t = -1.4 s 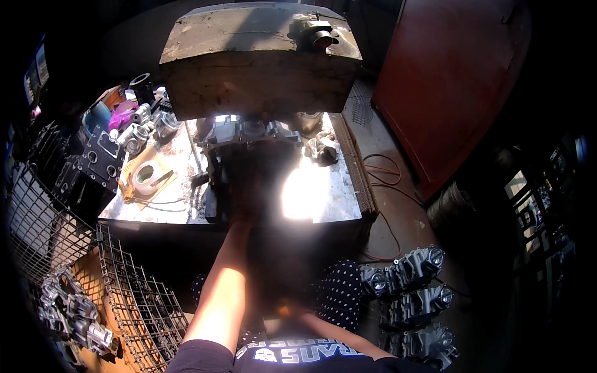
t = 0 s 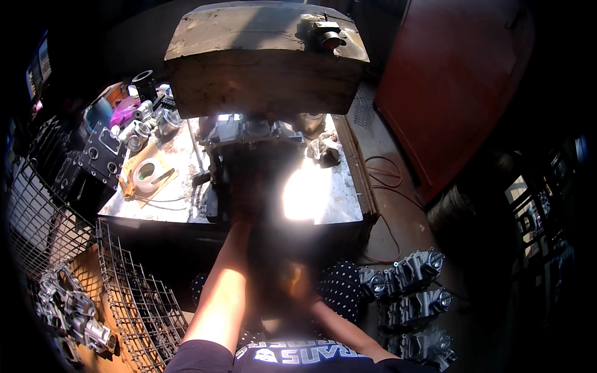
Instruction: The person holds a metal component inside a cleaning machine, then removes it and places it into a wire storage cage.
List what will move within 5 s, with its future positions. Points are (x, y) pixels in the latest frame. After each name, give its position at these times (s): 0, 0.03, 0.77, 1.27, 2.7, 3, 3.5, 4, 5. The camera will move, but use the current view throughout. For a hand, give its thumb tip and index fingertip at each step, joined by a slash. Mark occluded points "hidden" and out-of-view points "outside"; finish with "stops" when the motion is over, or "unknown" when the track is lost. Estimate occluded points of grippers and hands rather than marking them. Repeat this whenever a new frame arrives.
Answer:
cast aluminium gearbox housing: (257, 165) (256, 165) (258, 168) (257, 167) (415, 283) (393, 288) (382, 273) (339, 318) hidden
cast aluminium gearbox housing: (83, 320) (83, 320) (83, 320) (83, 320) (83, 320) (83, 320) (83, 320) (83, 320) (96, 346)
left hand: (257, 183)/(259, 169) (257, 183)/(259, 169) (259, 182)/(259, 171) (262, 185)/(262, 169) (381, 312)/(405, 295) (353, 295)/(367, 284) (111, 274)/(98, 259) unknown
right hand: (282, 275)/(283, 266) (285, 266)/(287, 257) (303, 191)/(307, 191) (304, 188)/(311, 190) (455, 248)/(449, 236) (425, 261)/(420, 256) (418, 252)/(409, 256) (282, 263)/(278, 256) (384, 247)/(384, 235)

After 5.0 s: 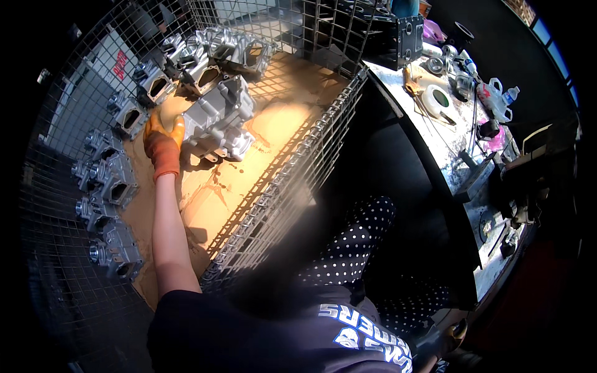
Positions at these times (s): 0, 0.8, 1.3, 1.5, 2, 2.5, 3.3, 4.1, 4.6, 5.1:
cast aluminium gearbox housing: (216, 119) (227, 106) (214, 130) (207, 154) (221, 171) (201, 154) (450, 196) (490, 195) (497, 198) (488, 200)
left hand: (184, 119)/(168, 113) (229, 88)/(210, 70) (221, 169)/(222, 155) (220, 200)/(223, 183) (179, 181)/(183, 178) (181, 124)/(179, 122) (448, 165)/(458, 150) (507, 163)/(507, 159) (495, 164)/(501, 156) (499, 167)/(503, 152)
right hand: (456, 328)/(464, 322) (448, 343)/(456, 337) (448, 338)/(456, 332) (455, 313)/(462, 304) (448, 299)/(456, 290) (432, 301)/(443, 292) (447, 243)/(458, 230) (499, 238)/(504, 232) (517, 242)/(524, 239) unknown

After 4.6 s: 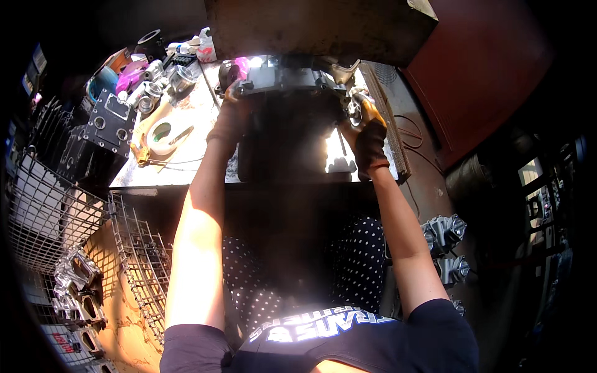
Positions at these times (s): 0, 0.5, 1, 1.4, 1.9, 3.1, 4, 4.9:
left hand: (250, 100)/(249, 84) (256, 96)/(246, 79) (256, 90)/(250, 80) (297, 143)/(290, 119) (285, 128)/(284, 113) (297, 132)/(298, 117) (293, 137)/(293, 120) (286, 137)/(288, 120)
right hand: (352, 111)/(357, 97) (416, 23)/(436, 6) (412, 11)/outside (326, 232)/(329, 218) (327, 214)/(330, 198) (311, 246)/(312, 235) (306, 274)/(305, 266) (310, 278)/(304, 272)

